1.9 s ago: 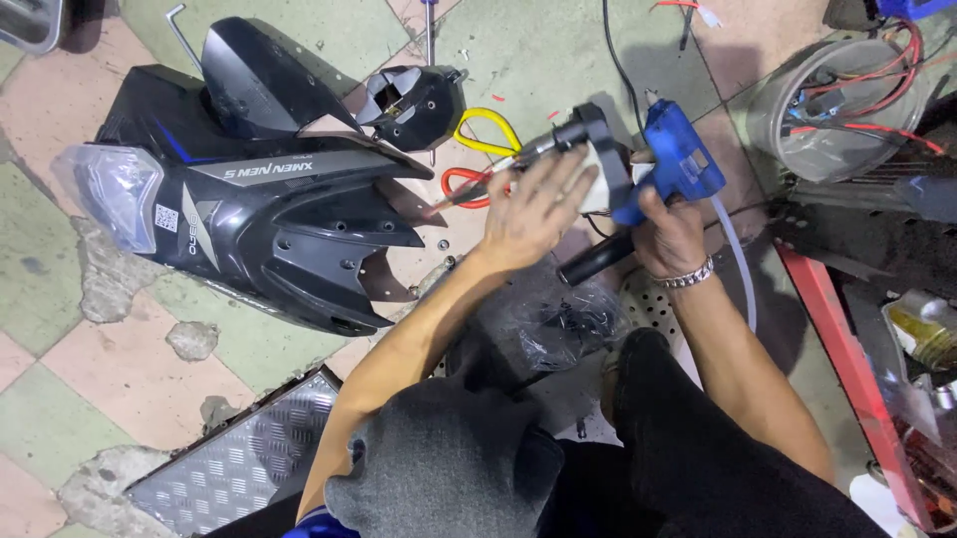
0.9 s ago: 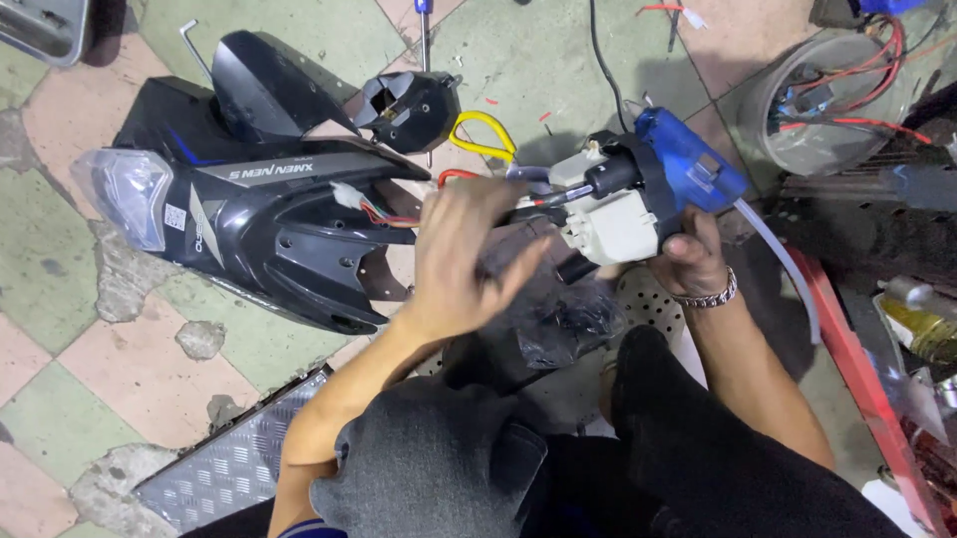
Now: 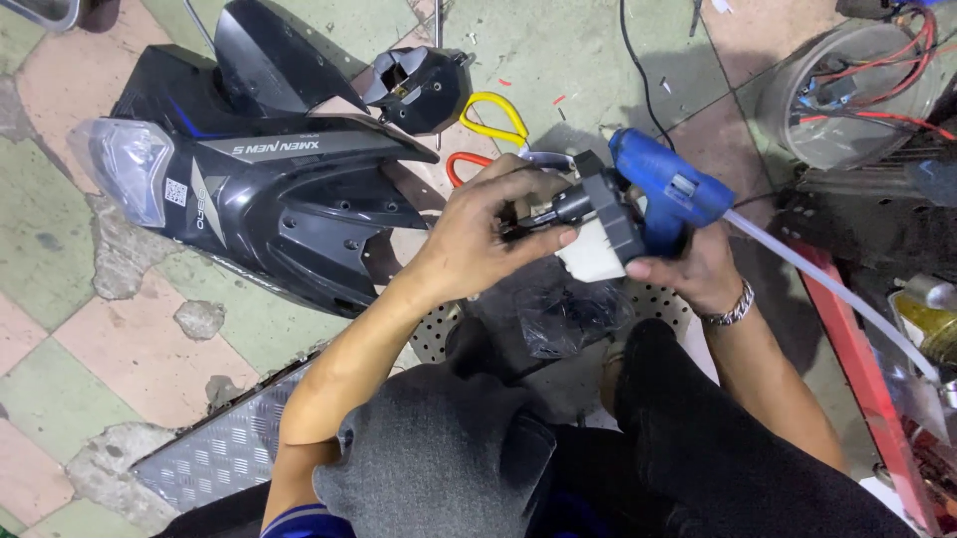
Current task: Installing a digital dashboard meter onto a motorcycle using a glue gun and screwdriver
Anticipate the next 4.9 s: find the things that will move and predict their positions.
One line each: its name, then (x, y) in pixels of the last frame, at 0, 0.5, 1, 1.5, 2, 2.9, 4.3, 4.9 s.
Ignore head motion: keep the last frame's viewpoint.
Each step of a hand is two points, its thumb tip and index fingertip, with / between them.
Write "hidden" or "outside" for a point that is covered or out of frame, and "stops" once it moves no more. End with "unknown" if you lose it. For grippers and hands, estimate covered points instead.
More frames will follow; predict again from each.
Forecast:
digital dashboard meter with key switch and wires: (601, 220) (588, 244) (587, 245) (583, 253) (581, 254) (587, 259) (576, 276) (572, 272)
blue hot glue gun: (668, 182) (640, 218) (637, 223) (641, 233) (716, 241) (775, 303) (715, 332) (717, 330)
left hand: (570, 236)/(564, 189) (547, 258)/(544, 210) (548, 251)/(517, 244) (541, 255)/(529, 215) (524, 266)/(512, 222) (518, 284)/(511, 223) (496, 318)/(500, 247) (492, 318)/(495, 244)
right hand: (608, 272)/(639, 191) (579, 311)/(631, 211) (581, 319)/(628, 204) (585, 335)/(634, 208) (683, 277)/(681, 262) (735, 339)/(726, 254) (669, 359)/(664, 307) (672, 363)/(671, 301)

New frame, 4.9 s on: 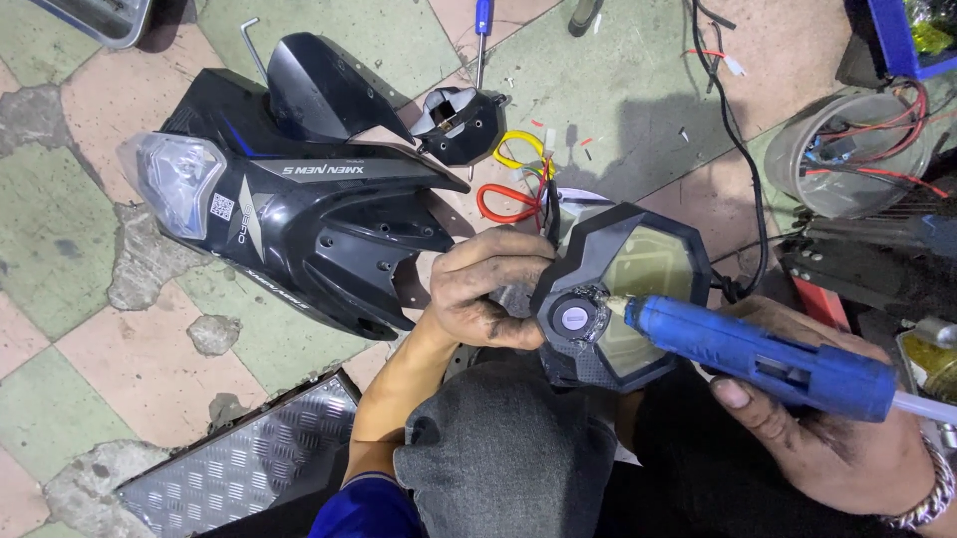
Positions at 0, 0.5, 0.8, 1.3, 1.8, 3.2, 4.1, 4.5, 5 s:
blue hot glue gun: (760, 356) (762, 361) (764, 367) (764, 372) (766, 373) (760, 394) stops
right hand: (716, 385)/(713, 327) (719, 389)/(718, 334) (720, 396)/(719, 336) (718, 398)/(719, 330) (717, 398)/(716, 338) (714, 414)/(711, 347) (714, 429)/(711, 356) stops

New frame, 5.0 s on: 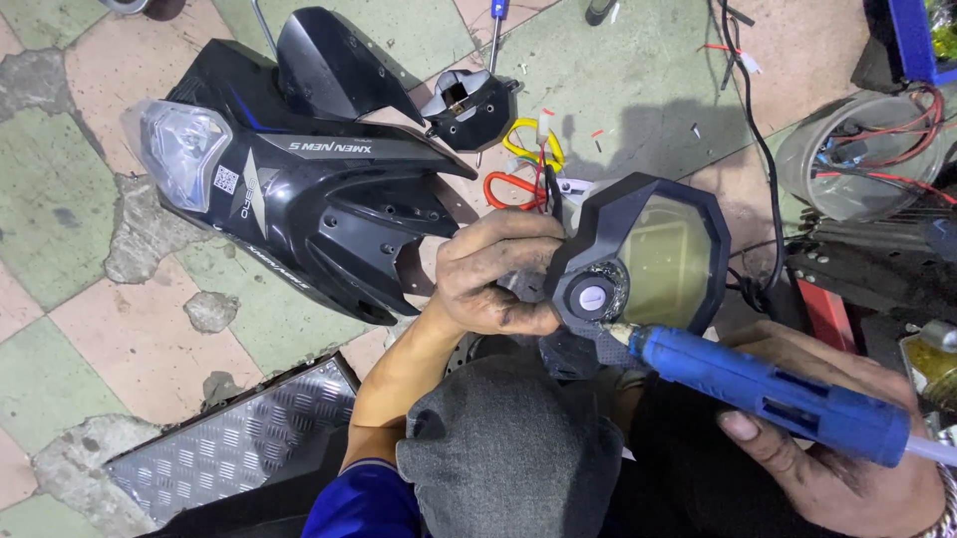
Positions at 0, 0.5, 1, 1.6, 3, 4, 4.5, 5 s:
digital dashboard meter with key switch and wires: (640, 269) (644, 259) (642, 254) (643, 250) (638, 253) (641, 291) (652, 300) (656, 294)
blue hot glue gun: (772, 392) (776, 386) (777, 383) (773, 379) (785, 383) (789, 380) stops
left hand: (565, 311)/(561, 248) (569, 312)/(565, 246) (574, 302)/(566, 244) (577, 306)/(568, 245) (575, 294)/(556, 242) (566, 326)/(563, 261) (572, 341)/(575, 277) (580, 338)/(584, 277)
right hand: (721, 416)/(718, 346) (724, 412)/(739, 367) (726, 407)/(742, 365) (718, 403)/(740, 383) (734, 406)/(743, 361) (733, 401)/(745, 335) (733, 403)/(751, 336) (735, 397)/(750, 342)

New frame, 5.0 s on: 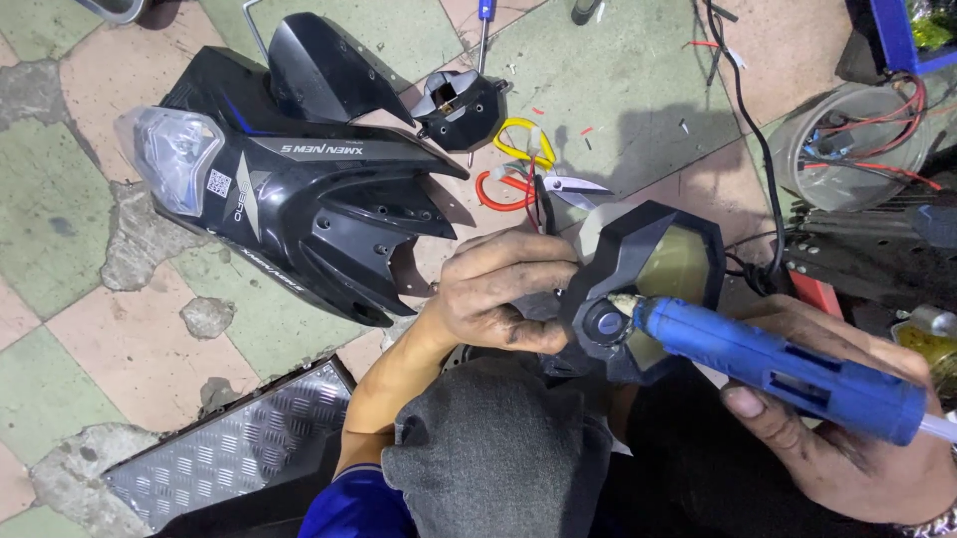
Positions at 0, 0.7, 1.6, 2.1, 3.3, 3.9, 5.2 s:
digital dashboard meter with key switch and wires: (644, 287) (628, 217) (610, 263) (648, 144) (828, 202) (860, 213) (867, 232)
blue hot glue gun: (781, 368) (871, 250) hidden hidden hidden hidden hidden
left hand: (571, 333)/(573, 272) (562, 253)/(540, 199) (521, 299)/(528, 222) (504, 213)/(509, 66) (727, 310)/(648, 126) (713, 356)/(662, 120) (720, 361)/(653, 128)
right hand: (726, 388)/(739, 333) (785, 273)/(794, 259) (603, 169)/(610, 161) (854, 66)/(738, 32) outside/(849, 40) outside/(888, 39) outside/(868, 61)

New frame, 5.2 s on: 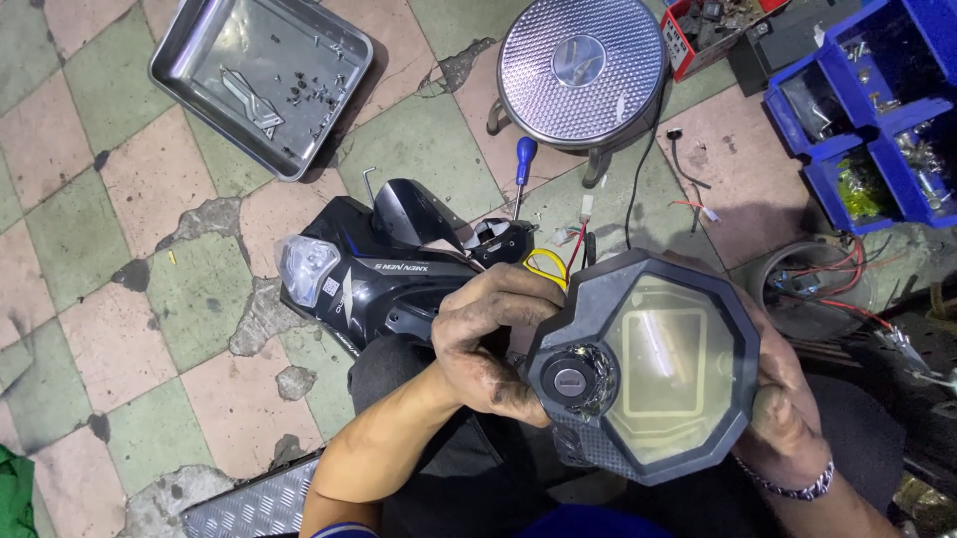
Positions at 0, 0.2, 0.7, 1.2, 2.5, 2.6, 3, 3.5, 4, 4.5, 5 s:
digital dashboard meter with key switch and wires: (648, 368) (645, 365) (643, 367) (643, 365) (642, 363) (641, 362) (635, 301) (633, 281) (635, 268) (658, 273) (672, 289)
left hand: (561, 414)/(550, 317) (563, 405)/(548, 317) (560, 410)/(550, 319) (563, 410)/(550, 317) (560, 403)/(550, 314) (564, 400)/(549, 313) (562, 323)/(551, 266) (566, 317)/(556, 256) (573, 294)/(569, 252) (590, 311)/(586, 265) (602, 344)/(578, 279)
right hand: (774, 401)/(696, 275) (773, 398)/(695, 279) (773, 394)/(696, 278) (765, 392)/(684, 269) (765, 395)/(693, 279) (763, 393)/(695, 278) (744, 323)/(683, 252) (733, 304)/(678, 240) (641, 357)/(703, 208) (687, 322)/(680, 200) (714, 364)/(689, 197)

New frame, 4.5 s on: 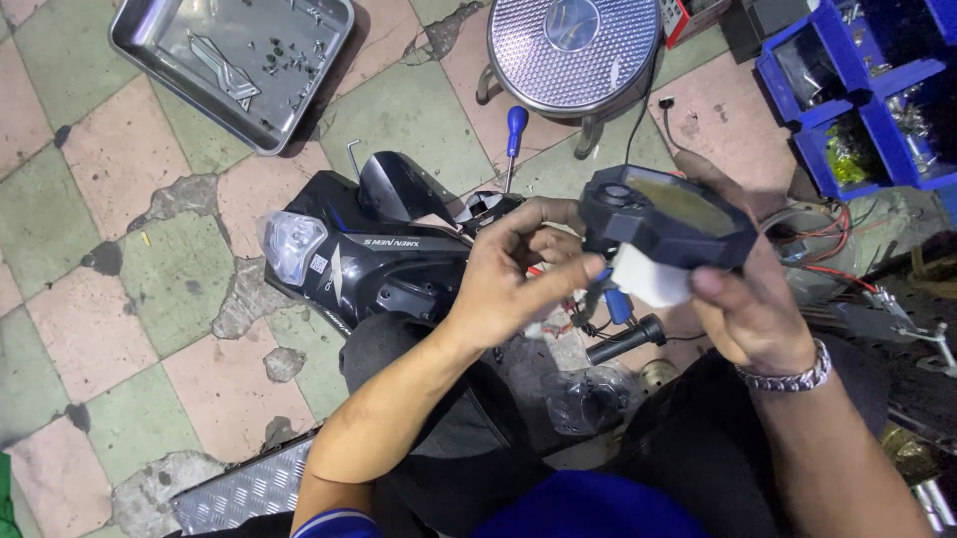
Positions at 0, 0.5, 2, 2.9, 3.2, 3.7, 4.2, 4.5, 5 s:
digital dashboard meter with key switch and wires: (664, 232) (681, 244) (675, 260) (640, 177) (639, 173) (626, 158) (615, 143) (600, 144) (590, 142)
blue hot glue gun: (613, 299) (613, 299) (613, 299) (613, 299) (613, 299) (613, 299) (613, 299) (594, 258) (602, 255)
left hand: (596, 271)/(590, 226) (610, 303)/(583, 239) (580, 295)/(584, 255) (557, 209)/(555, 196) (563, 204)/(569, 200) (555, 193)/(560, 195) (543, 186)/(551, 186) (541, 188)/(541, 191) (540, 190)/(540, 196)
right hand: (694, 279)/(683, 159) (727, 315)/(695, 152) (735, 330)/(686, 161) (681, 241)/(708, 166) (697, 214)/(710, 159) (680, 226)/(697, 170) (671, 279)/(673, 287) (600, 299)/(629, 284) (595, 294)/(617, 288)

